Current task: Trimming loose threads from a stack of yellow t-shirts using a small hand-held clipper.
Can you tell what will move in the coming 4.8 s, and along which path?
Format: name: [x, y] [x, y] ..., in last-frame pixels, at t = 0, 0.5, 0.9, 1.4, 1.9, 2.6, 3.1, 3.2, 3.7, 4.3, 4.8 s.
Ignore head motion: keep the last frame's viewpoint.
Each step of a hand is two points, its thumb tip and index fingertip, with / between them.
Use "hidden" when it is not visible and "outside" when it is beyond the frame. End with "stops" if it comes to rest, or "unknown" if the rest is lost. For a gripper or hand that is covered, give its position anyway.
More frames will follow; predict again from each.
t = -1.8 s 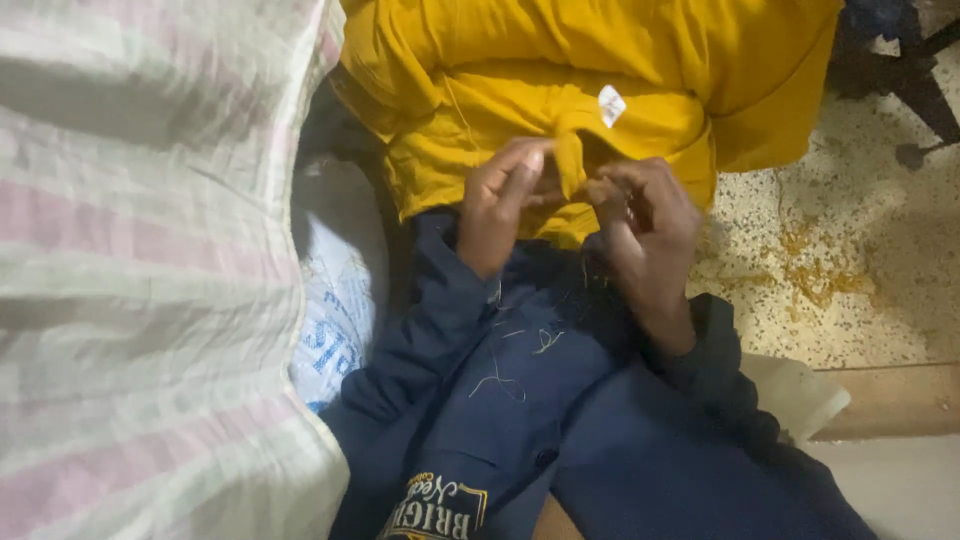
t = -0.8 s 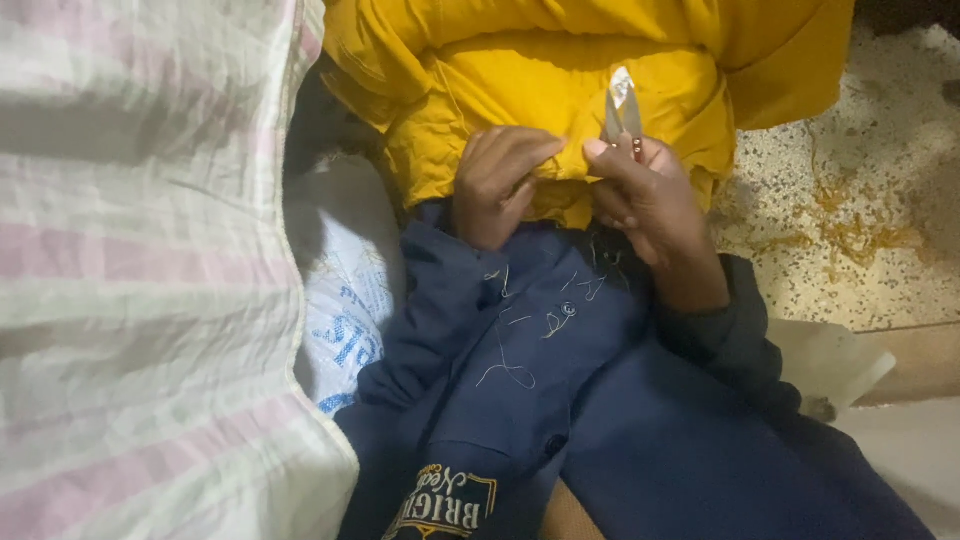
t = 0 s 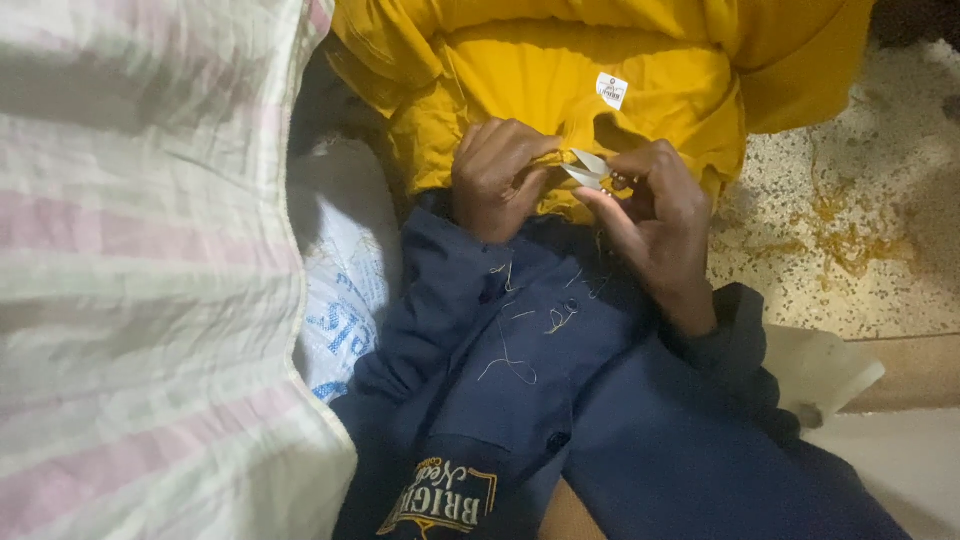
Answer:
small metal thread clipper: [600, 172] [682, 176] hidden hidden hidden outside [876, 176] [887, 185] [764, 194] [845, 162] [907, 151]
yellow t-shirt: [578, 93] [617, 59] [576, 74] [587, 15] outside outside outside stops
yellow t-shirt: hidden [587, 181] [587, 181] [587, 181] [587, 181] [587, 181] [632, 105] [655, 96] [706, 96] [777, 95] [886, 91]
left hand: [555, 156]/[567, 142] [562, 130]/[573, 129] [513, 149]/[530, 127] [347, 95]/[369, 49] outside outside [644, 207]/[646, 169] [631, 162]/[633, 146] [625, 66]/[633, 40] [757, 175]/[766, 114] [779, 137]/[778, 121]
right hand: [579, 189]/[610, 162] [630, 182]/[690, 134] [818, 125]/[847, 116] [854, 61]/[898, 31] outside outside [863, 139]/[834, 157] [861, 170]/[830, 184] [744, 165]/[741, 165] [815, 137]/[787, 141] [879, 133]/[842, 144]

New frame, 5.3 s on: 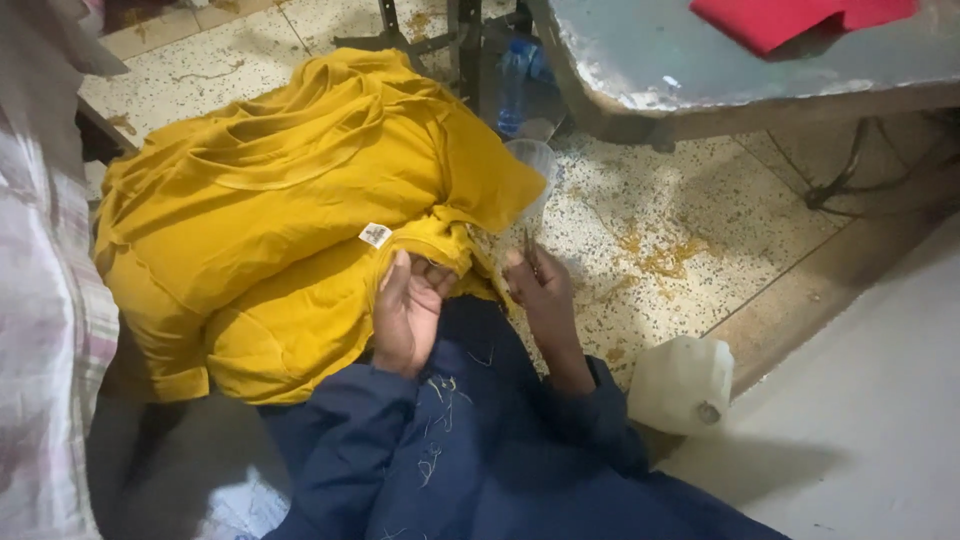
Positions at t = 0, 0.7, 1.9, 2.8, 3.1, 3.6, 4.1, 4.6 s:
small metal thread clipper: [533, 258] [464, 289] [478, 284] [477, 295] [469, 310] [472, 342] [469, 323] [456, 283]
yellow t-shirt: [330, 307] [314, 316] [313, 317] [323, 312] [319, 313] [314, 319] [308, 320] [302, 322]
left hand: [402, 255]/[414, 235] [391, 265]/[410, 260] [388, 271]/[412, 261] [424, 263]/[438, 300] [420, 265]/[432, 301] [399, 270]/[407, 310] [370, 254]/[387, 268] [369, 266]/[396, 275]
right hand: [515, 254]/[505, 271] [424, 281]/[434, 259] [446, 293]/[449, 287] [456, 283]/[455, 274] [454, 301]/[447, 289] [459, 332]/[442, 326] [459, 342]/[467, 305] [440, 295]/[458, 269]

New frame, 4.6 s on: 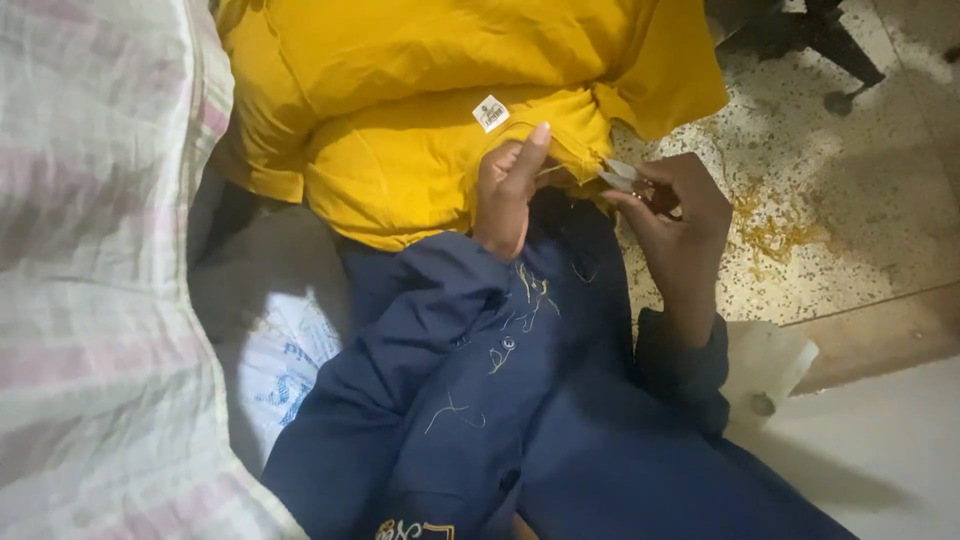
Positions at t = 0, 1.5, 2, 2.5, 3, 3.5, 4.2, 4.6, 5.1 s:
small metal thread clipper: [630, 181] [634, 190] [637, 197] [622, 196] [647, 205] [603, 247] [633, 191] stops
left hand: [547, 123]/[567, 146] [562, 147]/[554, 198] [568, 151]/[554, 203] [558, 151]/[570, 190] [558, 134]/[564, 170] [536, 153]/[556, 167] [579, 151]/[575, 178] [586, 162]/[595, 164] [583, 159]/[593, 168]
right hand: [603, 189]/[639, 164] [605, 192]/[637, 176] [611, 199]/[638, 183] [610, 180]/[615, 164] [599, 196]/[625, 178] [570, 228]/[570, 219] [616, 201]/[640, 186] stops

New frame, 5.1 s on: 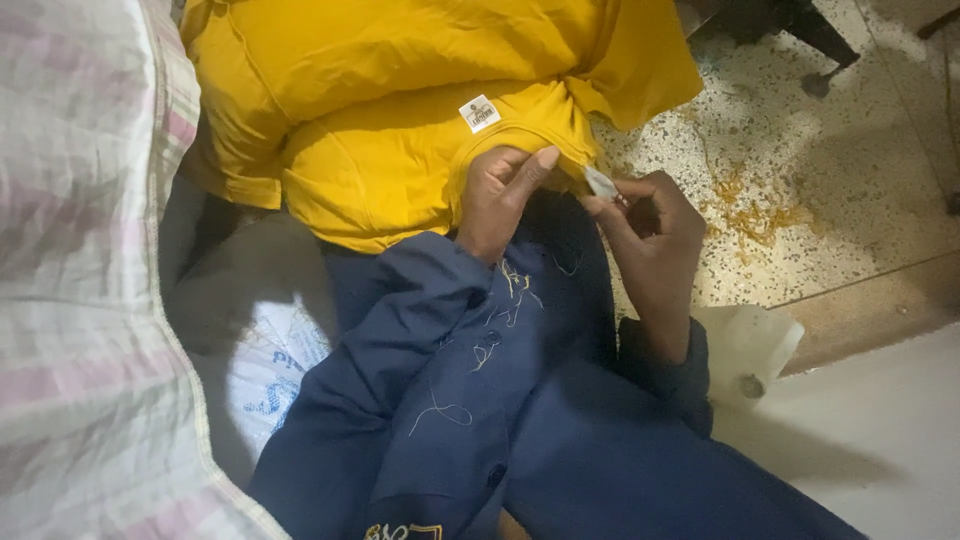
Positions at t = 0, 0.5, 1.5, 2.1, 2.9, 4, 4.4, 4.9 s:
small metal thread clipper: [607, 189] [612, 184] [564, 234] [686, 154] [571, 176] [602, 192] [624, 169] [638, 142]
yellow t-shirt: [423, 165] [421, 167] [423, 164] [425, 161] [412, 169] [429, 164] [440, 161] [448, 157]
left hand: [556, 154]/[566, 162] [555, 156]/[567, 163] [515, 129]/[511, 159] [516, 129]/[532, 132] [547, 152]/[541, 172] [553, 181]/[574, 166] [558, 166]/[582, 158] [601, 181]/[614, 155]
right hand: [588, 196]/[611, 183] [592, 190]/[620, 172] [537, 218]/[547, 210] [634, 154]/[636, 184] [566, 165]/[575, 149] [595, 183]/[591, 171] [605, 174]/[583, 178] [608, 150]/[599, 169]

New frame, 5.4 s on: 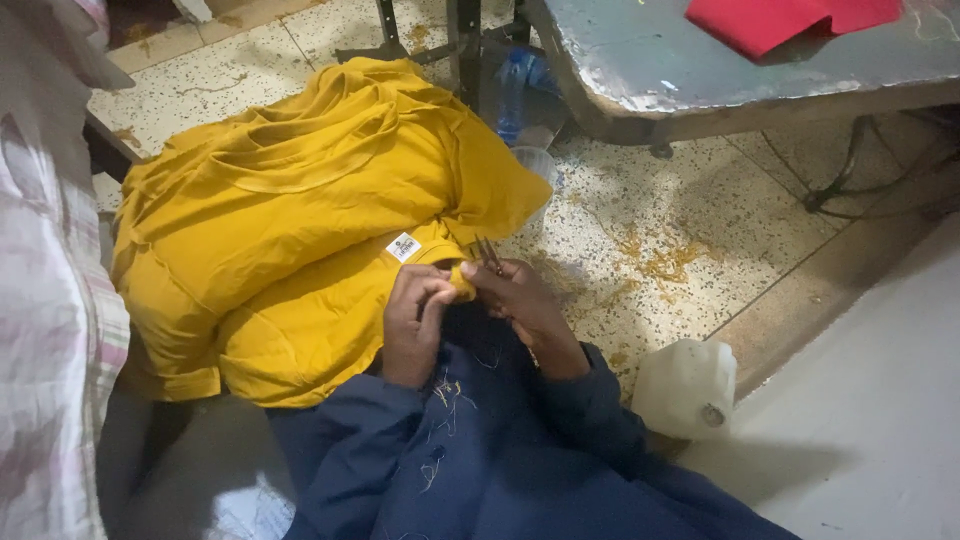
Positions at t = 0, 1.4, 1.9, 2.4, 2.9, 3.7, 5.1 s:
small metal thread clipper: [487, 260] [470, 256] [480, 290] [513, 286] [489, 263] [473, 237] [488, 286]
yellow t-shirt: [342, 315] [325, 318] [333, 314] [330, 316] [331, 311] [329, 308] [318, 319]
left hand: [448, 284]/[452, 290] [427, 280]/[435, 284] [437, 278]/[441, 281] [424, 276]/[433, 276] [392, 261]/[398, 263] [401, 251]/[406, 255] [391, 285]/[402, 291]
right hand: [464, 267]/[471, 283] [450, 264]/[456, 260] [469, 303]/[481, 278] [474, 301]/[491, 277] [451, 270]/[472, 261] [458, 248]/[458, 252] [461, 276]/[467, 270]

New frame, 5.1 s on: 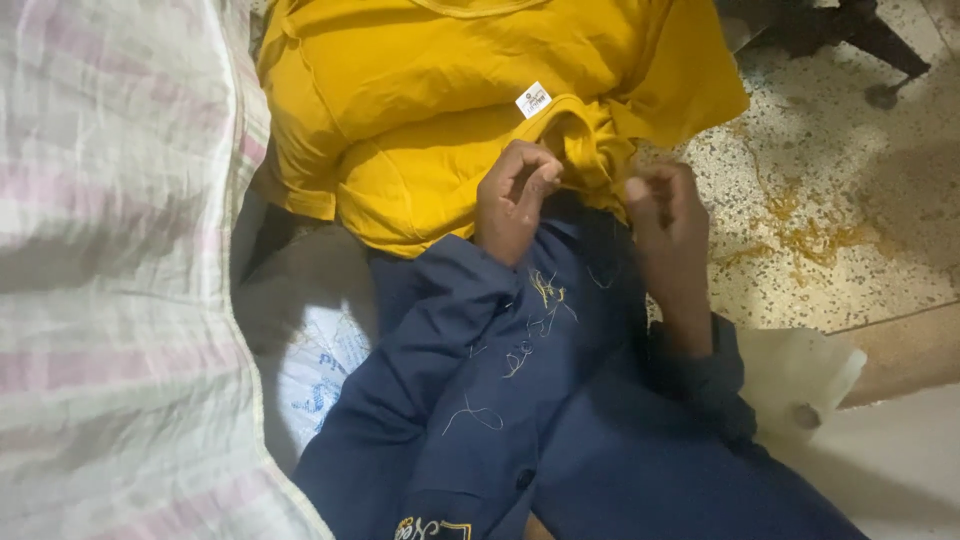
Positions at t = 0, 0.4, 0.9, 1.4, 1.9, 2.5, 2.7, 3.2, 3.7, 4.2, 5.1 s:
small metal thread clipper: [660, 198] [599, 181] [655, 173] [671, 178] [653, 194] [613, 196] [642, 203] [615, 193] [634, 227] [642, 186] [621, 186]
yellow t-shirt: [458, 177] [454, 175] [460, 175] [472, 171] [484, 165] [459, 181] [455, 181] [459, 181] [457, 177] [465, 173] [465, 173]
left hand: [549, 161]/[557, 173] [556, 170]/[562, 173] [559, 188]/[559, 194] [602, 135]/[560, 163] [551, 137]/[577, 132] [572, 158]/[555, 195] [564, 157]/[566, 189] [568, 160]/[582, 175] [574, 166]/[563, 195] [568, 158]/[576, 169] [550, 144]/[564, 147]
right hand: [634, 176]/[637, 171] [582, 192]/[607, 179] [632, 178]/[644, 162] [645, 166]/[639, 160] [611, 185]/[634, 169] [592, 180]/[604, 174] [616, 172]/[613, 181] [596, 177]/[603, 172] [597, 207]/[600, 207] [625, 196]/[655, 169] [603, 196]/[628, 162]

